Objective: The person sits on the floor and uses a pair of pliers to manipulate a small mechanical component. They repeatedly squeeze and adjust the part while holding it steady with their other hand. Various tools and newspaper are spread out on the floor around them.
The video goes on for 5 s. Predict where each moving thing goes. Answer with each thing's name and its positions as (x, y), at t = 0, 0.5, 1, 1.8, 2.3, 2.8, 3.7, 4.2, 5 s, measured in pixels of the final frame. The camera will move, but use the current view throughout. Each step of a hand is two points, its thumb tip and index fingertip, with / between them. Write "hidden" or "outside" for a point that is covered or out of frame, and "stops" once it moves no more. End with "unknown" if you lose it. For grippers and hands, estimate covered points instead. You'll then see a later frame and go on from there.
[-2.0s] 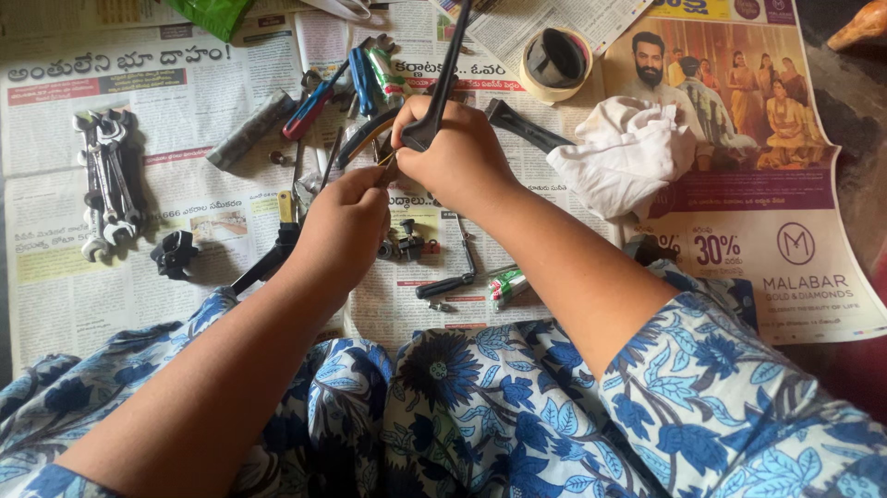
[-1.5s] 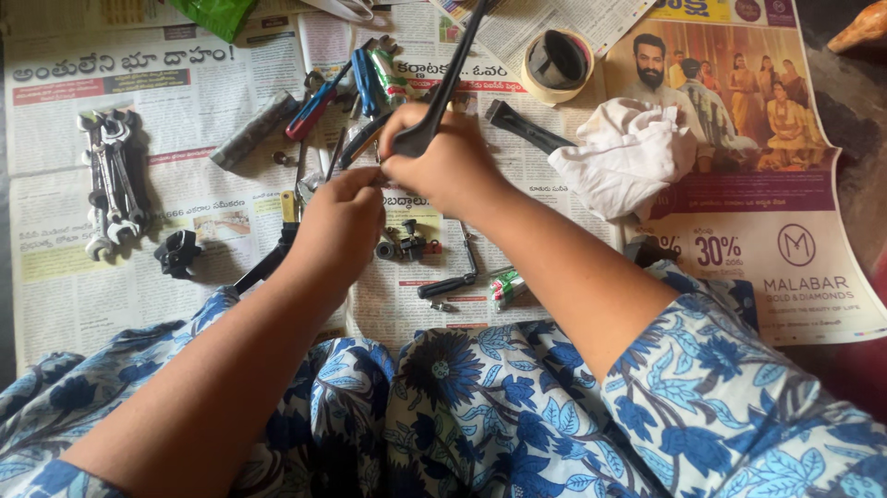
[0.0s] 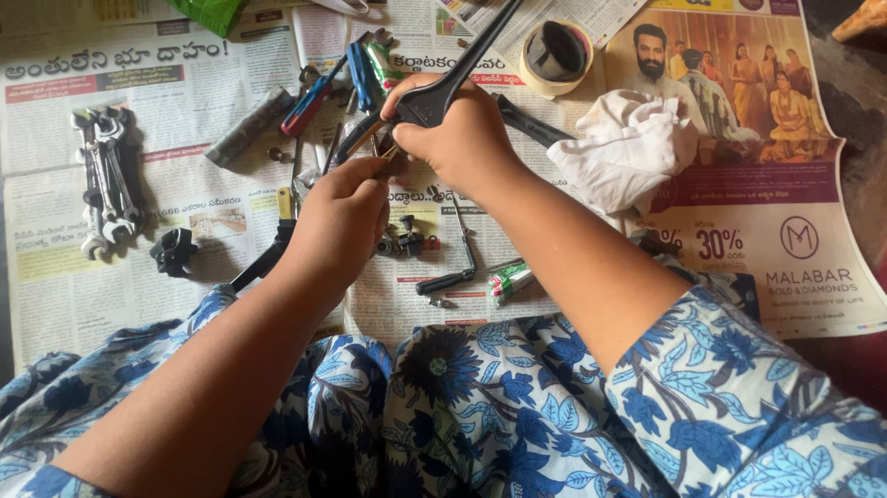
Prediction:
long black lever-shaped tool: (455, 76) (455, 87) (447, 98) (440, 97) (436, 101) (457, 87) (424, 102) (444, 87) (459, 100)
small metal wrench: (387, 158) (380, 159) hidden hidden hidden (378, 153) (359, 179) (363, 178) (382, 173)
left hand: (378, 187)/(399, 173) (374, 184)/(393, 174) (367, 184)/(389, 185) (368, 181)/(388, 179) (361, 178)/(381, 170) (371, 186)/(394, 169) (347, 148)/(353, 136) (354, 163)/(369, 176) (373, 184)/(388, 172)
right hand: (401, 135)/(392, 118) (388, 135)/(380, 113) (373, 160)/(364, 138) (375, 161)/(366, 142) (375, 168)/(367, 151) (405, 136)/(396, 117) (381, 192)/(380, 170) (389, 140)/(383, 145) (395, 154)/(392, 128)

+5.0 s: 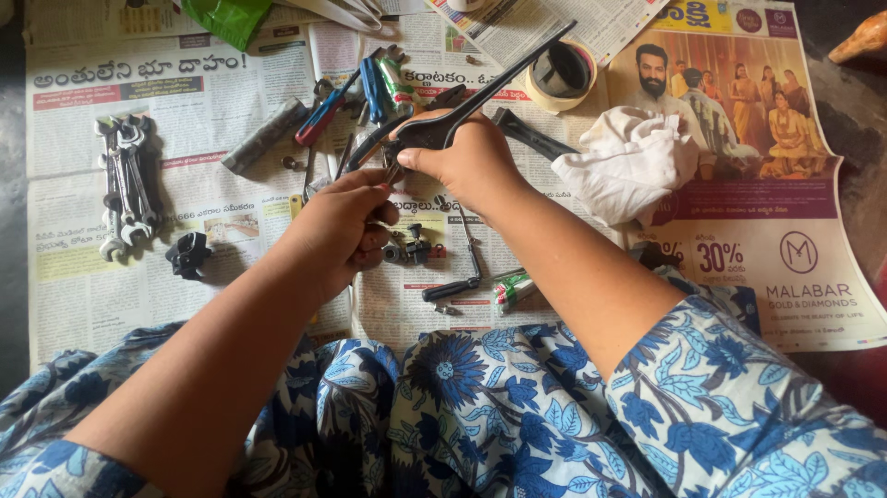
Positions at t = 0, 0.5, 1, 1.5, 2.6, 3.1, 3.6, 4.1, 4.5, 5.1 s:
long black lever-shaped tool: (466, 109) (465, 99) (467, 90) (457, 97) (436, 109) (447, 104) (457, 89) (467, 84) (469, 84) (492, 77)
small metal wrench: (389, 180) (387, 170) (391, 161) (386, 164) hidden (375, 168) (385, 159) (391, 155) stops
left hand: (381, 190)/(395, 179) (376, 190)/(393, 174) (379, 188)/(393, 169) (374, 186)/(385, 168) (368, 186)/(380, 176) (365, 188)/(381, 164) (372, 184)/(384, 160) (374, 185)/(387, 161) (372, 181)/(382, 158) (370, 178)/(382, 156)
right hand: (402, 161)/(399, 136) (407, 150)/(407, 128) (416, 139)/(420, 127) (401, 145)/(406, 122) (380, 177)/(387, 160) (390, 157)/(398, 132) (406, 139)/(416, 113) (413, 125)/(423, 116) (404, 127)/(412, 107) (438, 112)/(445, 109)

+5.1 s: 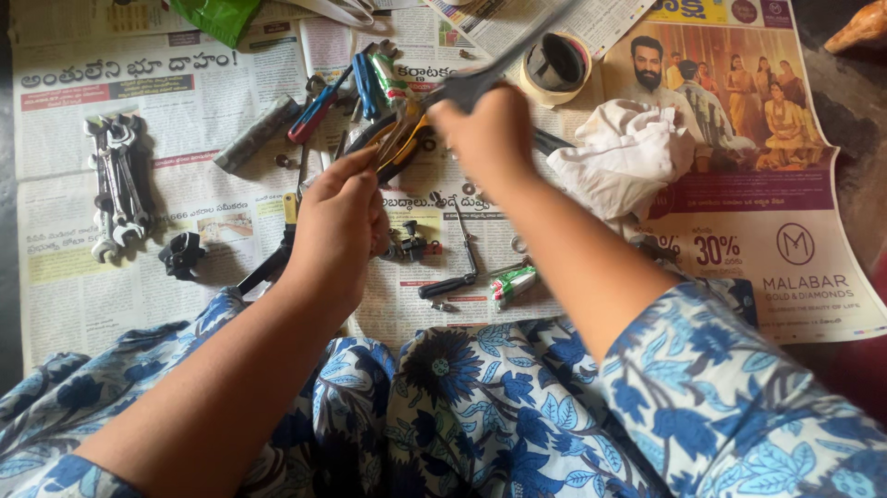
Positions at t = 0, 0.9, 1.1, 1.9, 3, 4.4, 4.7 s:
long black lever-shaped tool: (492, 72) (505, 65) (454, 109) (450, 151) (450, 134) (438, 108) (468, 99)
small metal wrench: (389, 147) (372, 120) (369, 134) (360, 188) (360, 187) (361, 185) (365, 141)
left hand: (369, 175)/(381, 153) (361, 150)/(381, 106) (367, 151)/(381, 114) (342, 148)/(364, 112) (348, 151)/(366, 121) (352, 160)/(367, 139) (356, 161)/(371, 136)
right hand: (437, 107)/(445, 105) (419, 63)/(406, 34) (382, 103)/(364, 84) (377, 122)/(351, 124) (404, 113)/(370, 115) (379, 139)/(361, 110) (408, 110)/(392, 86)

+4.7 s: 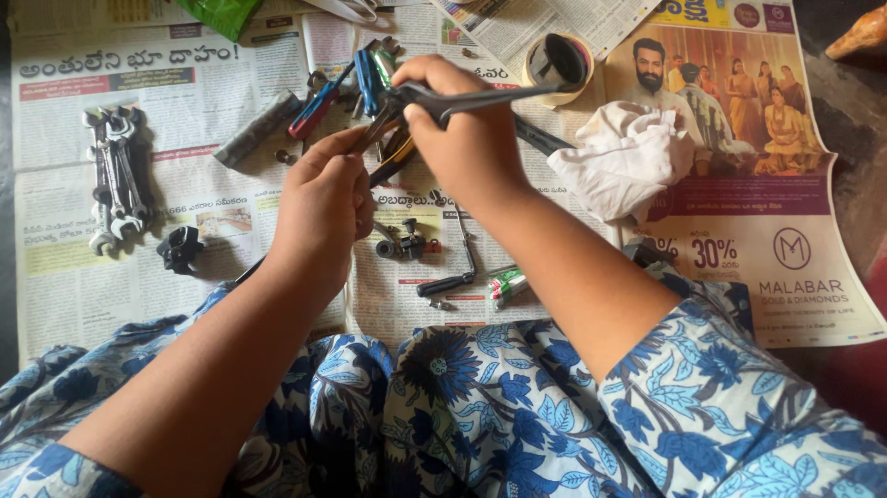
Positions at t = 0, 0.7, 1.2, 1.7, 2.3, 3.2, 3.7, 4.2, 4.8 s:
long black lever-shaped tool: (468, 101) (423, 149) (424, 146) (461, 112) (456, 98) (478, 78) (448, 109) (436, 121) (441, 116)
small metal wrench: (364, 141) (354, 190) (354, 184) (368, 140) (357, 153) (374, 145) (360, 191) (358, 191) (353, 160)
right hand: (408, 111)/(392, 86) (361, 148)/(354, 134) (366, 144)/(359, 126) (405, 103)/(402, 81) (385, 119)/(379, 105) (415, 101)/(405, 83) (382, 149)/(367, 137) (366, 155)/(351, 135) (380, 143)/(367, 125)

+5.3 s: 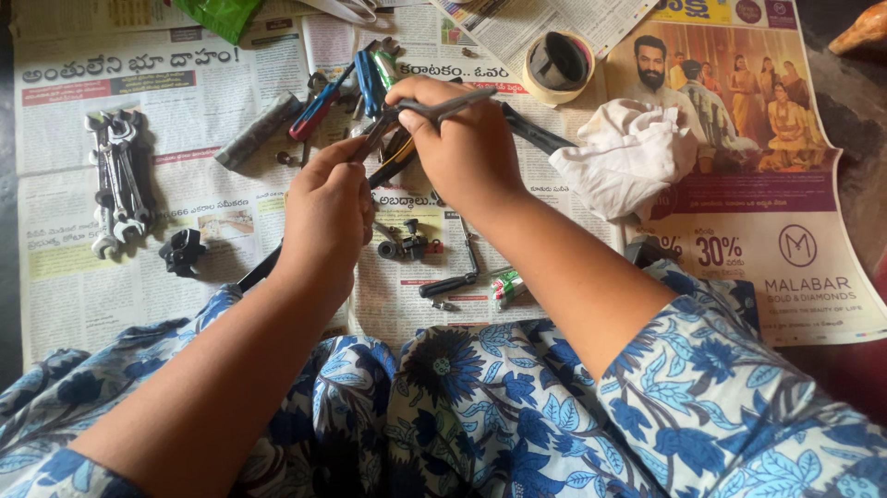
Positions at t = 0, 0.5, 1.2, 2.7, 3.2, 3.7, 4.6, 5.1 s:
long black lever-shaped tool: (441, 109) (440, 102) (441, 99) (428, 122) (425, 113) (402, 140) (480, 95) (474, 81)
small metal wrench: (364, 147) (353, 161) (354, 159) (359, 145) (355, 190) (353, 180) (369, 143) (378, 143)
left hand: (356, 169)/(371, 144) (346, 161)/(365, 138) (351, 169)/(366, 142) (352, 160)/(365, 134) (341, 160)/(356, 141) (347, 164)/(366, 137) (352, 145)/(387, 129) (352, 157)/(391, 125)
right hand: (402, 117)/(390, 98) (378, 137)/(364, 122) (380, 136)/(367, 118) (395, 120)/(381, 101) (355, 154)/(343, 136) (363, 145)/(352, 133) (394, 88)/(382, 63) (406, 94)/(392, 71)

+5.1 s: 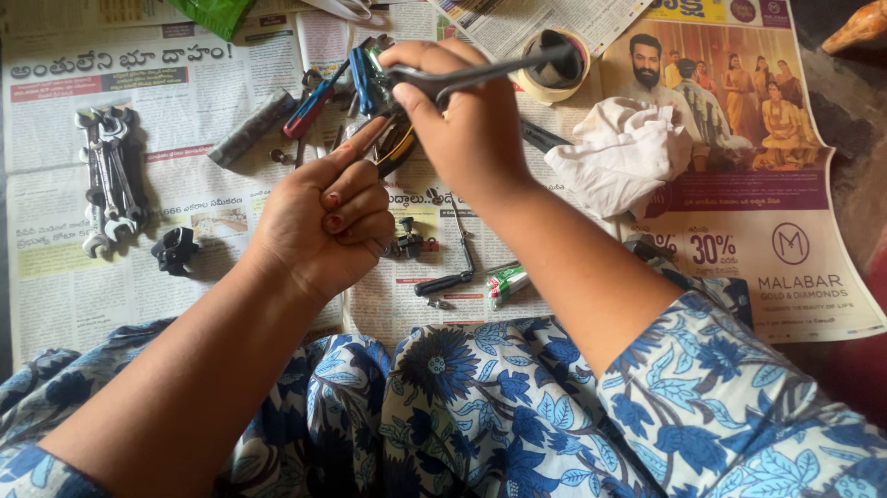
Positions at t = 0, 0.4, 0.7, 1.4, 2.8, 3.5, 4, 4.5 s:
long black lever-shaped tool: (468, 76) (463, 114) (415, 142) (434, 114) (435, 129) (421, 146) (389, 182) (405, 160)
small metal wrench: (371, 138) (363, 143) (335, 151) (368, 138) (366, 138) (341, 147) stops
left hand: (345, 153)/(385, 121) (349, 144)/(371, 128) (337, 146)/(338, 151) (346, 157)/(376, 132) (343, 157)/(373, 125) (325, 141)/(343, 128) (324, 141)/(330, 149) (327, 148)/(341, 139)
right hand: (400, 89)/(385, 65) (392, 103)/(375, 78) (350, 143)/(330, 126) (400, 103)/(381, 81) (399, 92)/(380, 79) (361, 136)/(346, 112) (357, 147)/(332, 136) (368, 127)/(346, 113)

